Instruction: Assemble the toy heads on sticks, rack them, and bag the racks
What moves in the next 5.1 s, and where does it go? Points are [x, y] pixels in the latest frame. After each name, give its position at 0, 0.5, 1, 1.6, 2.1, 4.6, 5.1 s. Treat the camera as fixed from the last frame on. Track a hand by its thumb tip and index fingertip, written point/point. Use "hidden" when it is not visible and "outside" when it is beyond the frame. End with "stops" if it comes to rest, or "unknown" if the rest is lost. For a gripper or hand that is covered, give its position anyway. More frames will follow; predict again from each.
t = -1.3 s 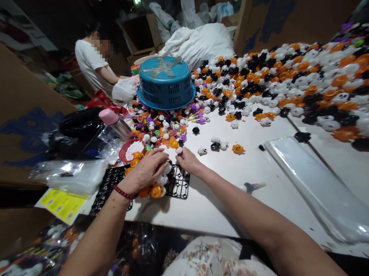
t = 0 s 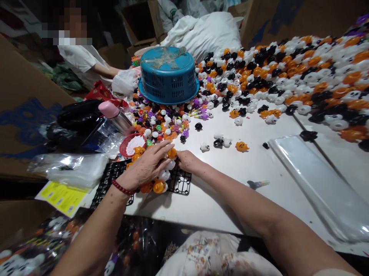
orange pumpkin toy on stick: [172, 154] [170, 150] [167, 145] stops
white ghost toy on stick: [254, 185] [254, 185] [254, 185] [216, 190] [196, 175] hidden hidden
left hand: [169, 160]/[175, 148] [173, 161]/[175, 152] [178, 183]/[185, 164] [186, 203]/[184, 190] [184, 196]/[183, 184] unknown
right hand: [176, 161]/[172, 160] [173, 163]/[172, 162] [214, 166]/[206, 158] [231, 190]/[227, 189] [189, 184]/[190, 183] [277, 81]/[288, 78] [259, 92]/[271, 95]

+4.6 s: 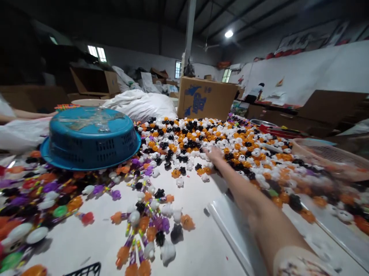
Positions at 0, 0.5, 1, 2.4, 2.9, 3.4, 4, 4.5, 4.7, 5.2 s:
purple-collared toy stick: hidden hidden hidden hidden hidden hidden hidden [166, 259] [163, 259] outside
right hand: [204, 149]/[211, 146] [196, 153]/[205, 155] [161, 180]/[165, 177] outside outside outside outside [175, 265]/[166, 249] [166, 261]/[162, 250] outside

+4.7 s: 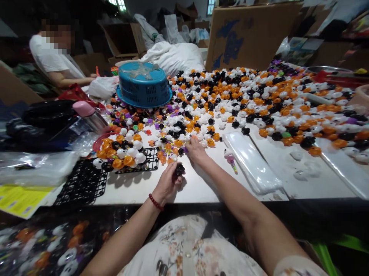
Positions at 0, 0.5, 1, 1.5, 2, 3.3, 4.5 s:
black toy head: [180, 169] [180, 169] [189, 173] [206, 161] [217, 150] stops
purple-collared toy stick: [186, 150] [191, 165] [197, 174] [215, 163] [221, 158] stops
white ghost head: hidden hidden hidden hidden [188, 165] [188, 177] [212, 156]
black-collared toy stick: hidden hidden hidden hidden hidden [196, 175] [218, 160]
left hand: [177, 162]/[181, 165] [176, 159]/[178, 169] [187, 164]/[187, 174] [199, 157]/[200, 160] [192, 166]/[189, 161] [190, 168]/[188, 176] [184, 149]/[189, 140]
right hand: [188, 150]/[186, 148] [195, 167]/[191, 162] [197, 175]/[194, 174] [218, 165]/[213, 162] [193, 156]/[186, 150] [198, 175]/[196, 174] [196, 162]/[193, 155]

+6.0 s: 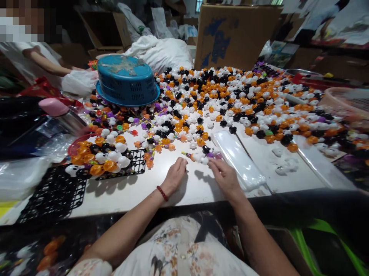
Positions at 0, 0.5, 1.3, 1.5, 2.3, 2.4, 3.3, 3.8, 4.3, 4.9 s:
orange-collared toy stick: [187, 155] [192, 156] [199, 162] [192, 165] [192, 174] [193, 174] hidden hidden hidden hidden
white ghost head: hidden hidden [182, 156] [181, 160] [185, 168] [186, 167] hidden hidden hidden hidden
white ghost head: hidden hidden hidden hidden hidden hidden hidden [182, 140] [178, 154] [183, 164]
left hand: [185, 161]/[187, 166] [187, 155]/[188, 158] [186, 152]/[186, 148] [181, 152]/[183, 156] [187, 163]/[187, 171] [186, 161]/[188, 169] [189, 136]/[189, 135] [184, 146]/[186, 145] [178, 146]/[179, 152] [182, 155]/[183, 165]
right hand: [210, 163]/[204, 159] [195, 163]/[190, 161] [202, 168]/[202, 167] [196, 170]/[195, 170] [191, 174]/[190, 175] [194, 171]/[193, 172] [191, 163]/[190, 154] [198, 166]/[195, 158] [193, 166]/[190, 160] [194, 169]/[191, 165]

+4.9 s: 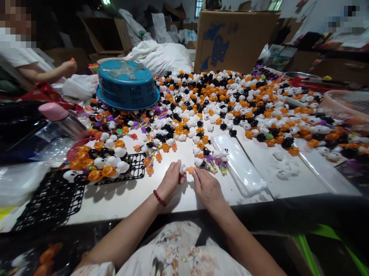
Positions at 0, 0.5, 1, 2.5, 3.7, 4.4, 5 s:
orange-collared toy stick: [191, 170] [189, 177] [190, 178] hidden hidden hidden hidden
orange-collared toy stick: hidden hidden hidden [185, 162] [186, 177] [187, 176] [189, 179]
right hand: [195, 174]/[191, 170] [192, 178]/[188, 179] [195, 174]/[190, 175] [191, 167]/[186, 163] [188, 178]/[185, 180] [192, 175]/[188, 174] [189, 183]/[187, 176]

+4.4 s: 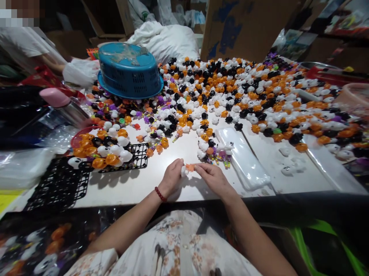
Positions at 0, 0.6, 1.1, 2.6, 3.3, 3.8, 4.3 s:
orange-collared toy stick: [190, 167] [192, 171] [190, 173] [188, 154] stops
white ghost head: [183, 169] [182, 168] hidden [185, 149] stops
orange-collared toy stick: hidden hidden hidden [194, 156] [189, 166] [185, 173] hidden
black toy head: hidden hidden hidden [172, 132] [181, 165] [182, 174] hidden
right hand: [195, 167]/[190, 166] [192, 174]/[190, 167] [186, 174]/[187, 177] [197, 158]/[195, 150] [194, 167]/[188, 163] [189, 171]/[183, 170] [187, 147]/[184, 141]

